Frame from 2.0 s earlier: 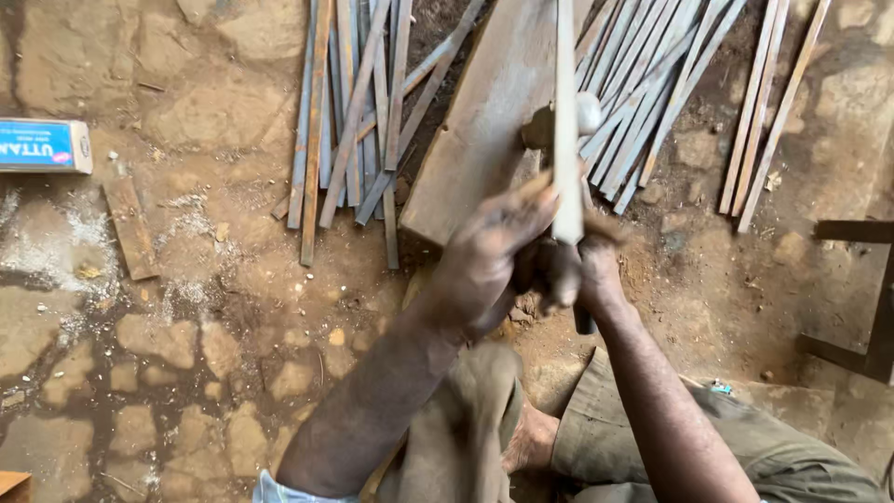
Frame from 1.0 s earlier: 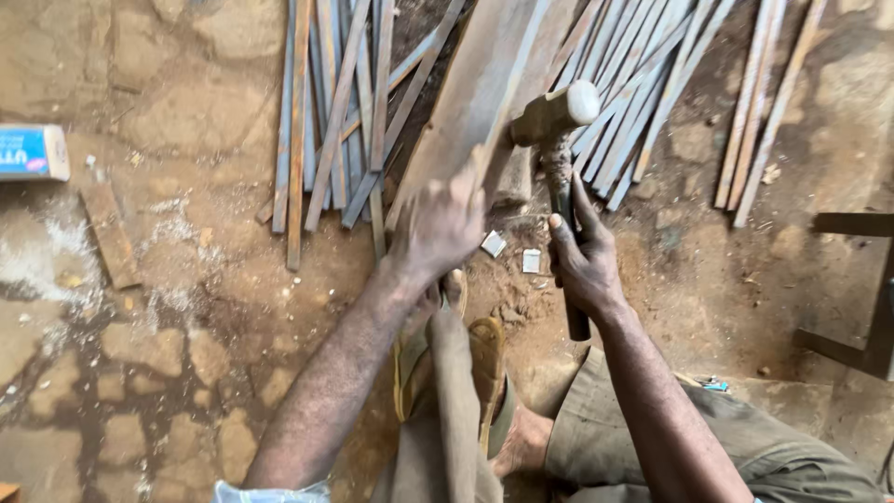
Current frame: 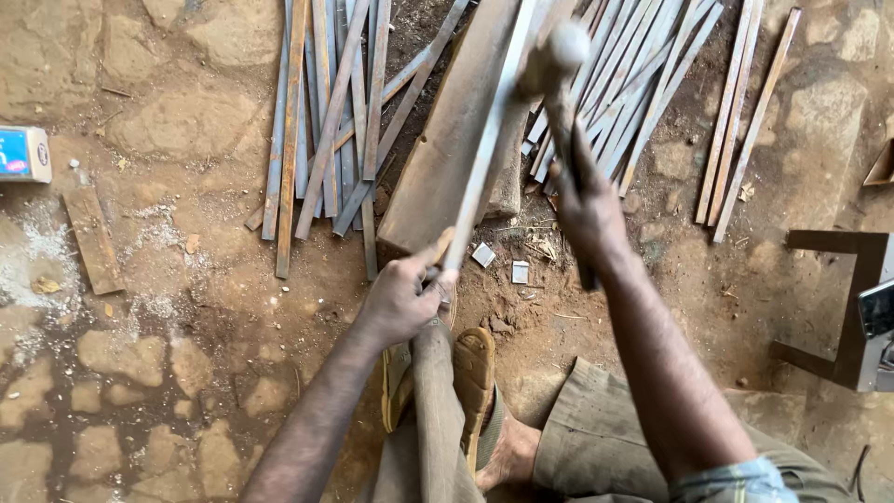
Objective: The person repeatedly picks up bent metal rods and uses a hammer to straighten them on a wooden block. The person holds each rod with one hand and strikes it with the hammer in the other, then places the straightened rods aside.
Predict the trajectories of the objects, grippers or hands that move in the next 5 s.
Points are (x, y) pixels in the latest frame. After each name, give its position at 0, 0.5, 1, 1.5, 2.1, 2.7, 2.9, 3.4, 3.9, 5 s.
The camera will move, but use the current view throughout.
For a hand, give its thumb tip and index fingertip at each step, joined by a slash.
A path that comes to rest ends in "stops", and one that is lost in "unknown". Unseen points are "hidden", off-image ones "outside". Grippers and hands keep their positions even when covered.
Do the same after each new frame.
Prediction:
short-handled sledgehammer: (563, 126) (572, 116) (568, 122) (581, 108) (531, 167) (566, 273) (566, 350) (562, 356) (562, 356) (620, 272)
flat metal rod: (492, 126) (573, 93) (585, 101) (564, 103) (481, 132) (439, 174) (359, 107) (316, 80) stops
flat metal rod: (659, 87) (659, 87) (659, 87) (659, 87) (659, 87) (659, 87) (659, 87) (659, 87) (681, 84) (442, 231)
left hand: (453, 272)/(450, 232) (555, 181)/(573, 111) (565, 162)/(593, 155) (527, 197)/(552, 183) (440, 268)/(433, 278) (381, 305)/(374, 326) (335, 237)/(325, 271) (386, 265)/(362, 237) (431, 287)/(425, 260) (405, 332)/(394, 317)
right hand: (560, 165)/(581, 113) (554, 192)/(577, 147) (545, 193)/(563, 148) (557, 184)/(578, 133) (529, 213)/(546, 151) (561, 311)/(574, 271) (560, 375)/(569, 352) (635, 157)/(652, 148) (664, 155)/(669, 130) (626, 324)/(610, 321)

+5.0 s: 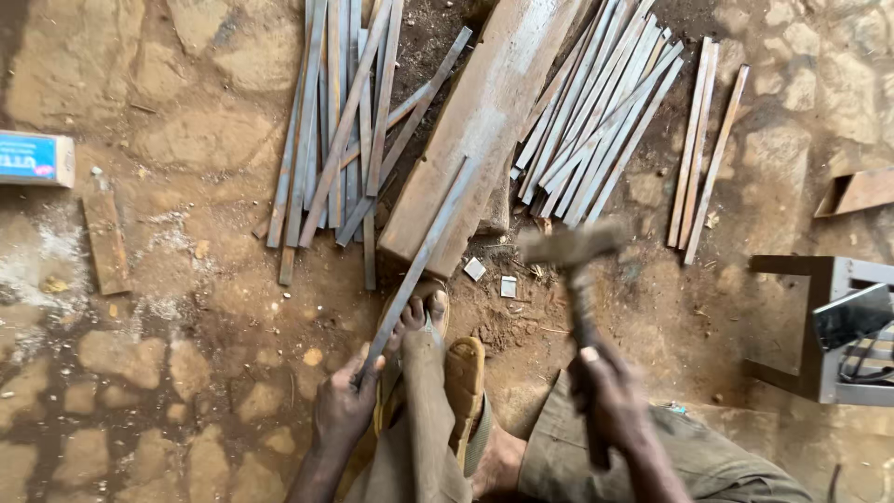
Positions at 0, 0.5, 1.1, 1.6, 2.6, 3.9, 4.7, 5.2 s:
short-handled sledgehammer: (581, 307) (525, 187) (564, 188) (517, 248) (513, 268) (531, 205) (503, 204) (509, 241)
flat metal rod: (415, 268) (419, 278) (427, 269) (444, 218) (529, 140) (448, 192) (440, 212) (478, 163)
left hand: (376, 368)/(365, 353) (373, 373)/(362, 355) (379, 373)/(384, 394) (405, 318)/(401, 302) (515, 209)/(547, 202) (397, 309)/(392, 330) (391, 322)/(379, 351) (434, 265)/(449, 259)
right hand: (588, 356)/(574, 354) (532, 238)/(525, 252) (539, 252)/(532, 262) (518, 297)/(528, 303) (505, 301)/(511, 308) (518, 261)/(518, 266) (513, 256)/(514, 268) (511, 290)/(517, 298)

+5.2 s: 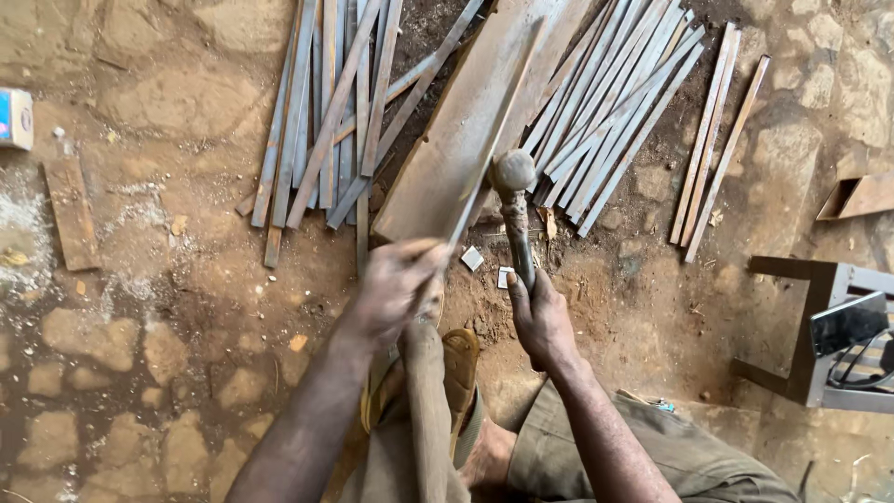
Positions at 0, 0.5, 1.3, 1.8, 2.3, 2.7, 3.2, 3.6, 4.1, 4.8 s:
short-handled sledgehammer: (517, 231) (529, 222) (559, 209) (535, 193) (518, 194) (523, 218) (541, 238) (612, 199) (504, 175) (553, 195)
flat metal rod: (492, 147) (548, 107) (451, 184) (448, 195) (421, 239) (477, 115) (449, 154) (429, 230) (419, 236) (446, 249)
left hand: (439, 254)/(455, 248) (531, 183)/(579, 158) (389, 299)/(386, 307) (391, 308)/(380, 327) (364, 347)/(360, 329) (501, 165)/(483, 81) (397, 263)/(397, 283) (379, 321)/(386, 343) (369, 326)/(383, 351) (400, 338)/(403, 342)
right hand: (515, 282)/(521, 290) (516, 282)/(520, 254) (545, 277)/(537, 285) (527, 240)/(528, 248) (522, 246)/(523, 259) (519, 266)/(513, 266) (534, 289)/(528, 299) (568, 271)/(559, 279) (511, 230)/(509, 249) (553, 251)/(551, 255)

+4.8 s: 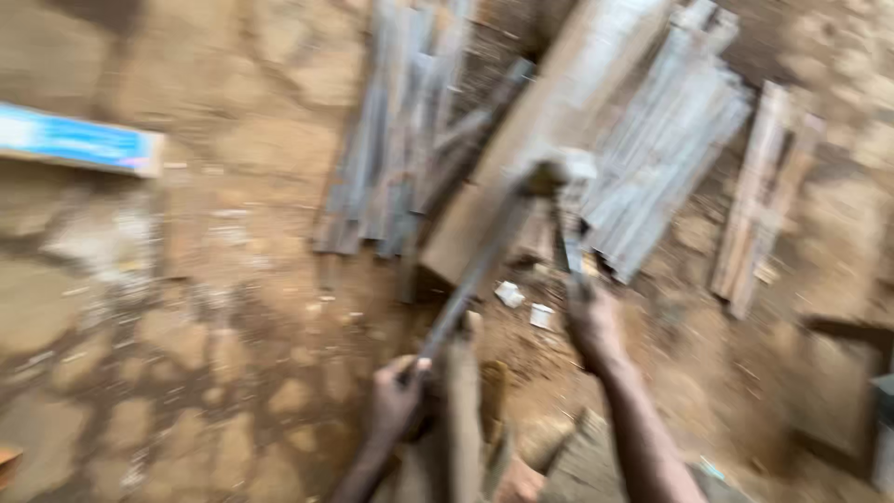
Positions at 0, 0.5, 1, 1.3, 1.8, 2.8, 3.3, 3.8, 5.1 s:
short-handled sledgehammer: (568, 231) (556, 242) (554, 285) (549, 302) (550, 308) (553, 157) (612, 201) (569, 211) (551, 228)
flat metal rod: (472, 279) (451, 265) (540, 192) (574, 146) (564, 141) (502, 173) (495, 197) (479, 226) (459, 242)
left hand: (429, 360)/(432, 367) (382, 377)/(382, 389) (505, 281)/(513, 286) (553, 207)/(575, 212) (553, 203)/(581, 197) (471, 258)/(464, 238) (437, 311)/(434, 314) (419, 330)/(422, 354) (400, 356)/(401, 374)
right hand: (570, 281)/(569, 286) (550, 278)/(556, 278) (550, 330)/(554, 323) (540, 317)/(543, 329) (536, 314)/(538, 319) (549, 207)/(548, 216) (581, 266)/(573, 277) (552, 258)/(550, 263) (547, 268)/(547, 284)

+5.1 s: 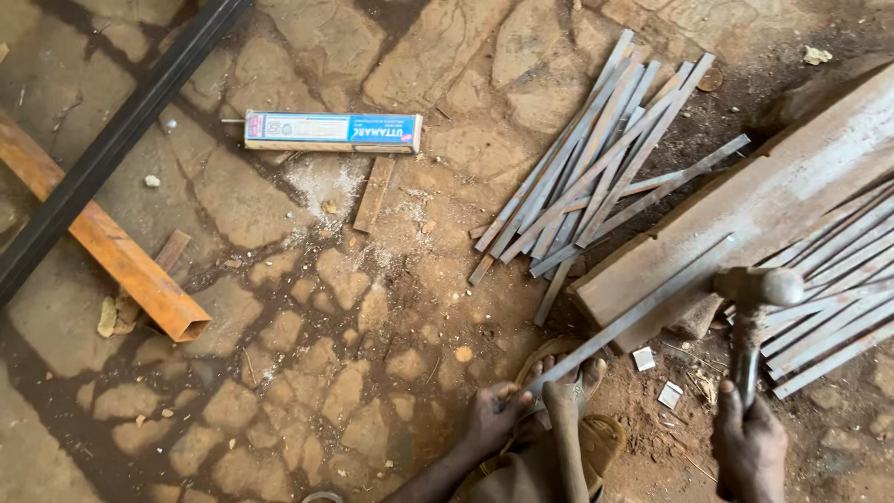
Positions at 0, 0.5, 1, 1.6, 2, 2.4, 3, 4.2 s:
short-handled sledgehammer: (746, 347) (739, 390) (735, 396) (752, 359) (764, 365) (778, 316) (772, 318) hidden
flat metal rod: (629, 316) (789, 304) outside (865, 287) (726, 273) (721, 272) (674, 302) (712, 484)
left hand: (526, 397)/(518, 414) (689, 376)/(705, 386) (850, 337)/(846, 383) (817, 344)/(850, 365) (617, 340)/(595, 326) (610, 342)/(582, 340) (574, 366)/(570, 374) (607, 500)/(599, 496)
right hand: (724, 386)/(715, 404) (714, 433)/(704, 450) (715, 424)/(712, 423) (705, 411)/(712, 400) (738, 412)/(725, 420) (755, 371)/(749, 365) (756, 377)/(749, 381) outside

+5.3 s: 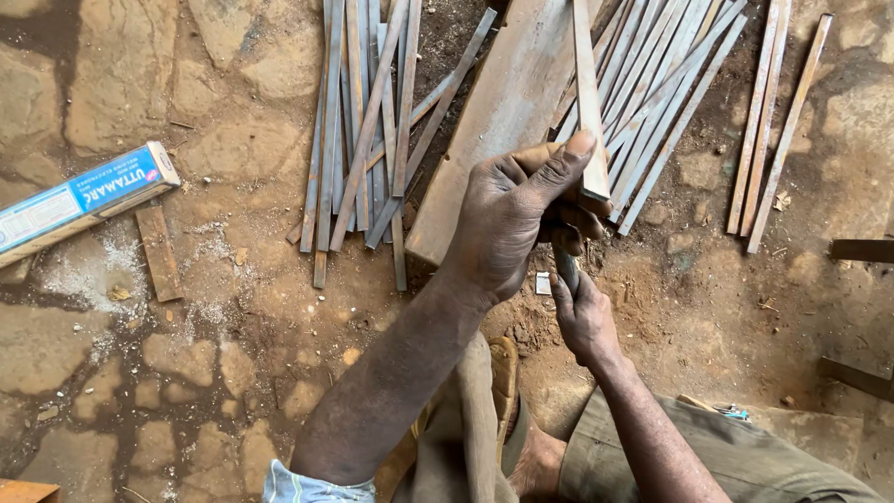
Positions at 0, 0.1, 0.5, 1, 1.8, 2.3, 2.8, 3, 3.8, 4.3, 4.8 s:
short-handled sledgehammer: (564, 258) (565, 261) (573, 227) (568, 80) (575, 181) (563, 169) (566, 174) (565, 181) (560, 97) (570, 179) (558, 176)
flat metal rod: (587, 84) (585, 91) (501, 132) (486, 145) (510, 149) (528, 122) (516, 133) (510, 110) (504, 98) (527, 143) (527, 133)
left hand: (575, 152)/(598, 172) (575, 167)/(594, 173) (438, 271)/(445, 238) (426, 283)/(436, 252) (483, 279)/(488, 277) (522, 199)/(556, 242) (507, 226)/(507, 212) (476, 217)/(465, 213) (465, 205)/(461, 202) (518, 217)/(539, 237) (519, 183)/(546, 212)
right hand: (554, 281)/(559, 286) (556, 281)/(560, 287) (571, 277)/(570, 290) (574, 139)/(571, 154) (570, 232)/(572, 245) (560, 233)/(558, 229) (561, 234)/(563, 234) (559, 233)/(561, 244) (559, 164)/(559, 179) (565, 240)/(562, 247) (553, 246)/(549, 243)

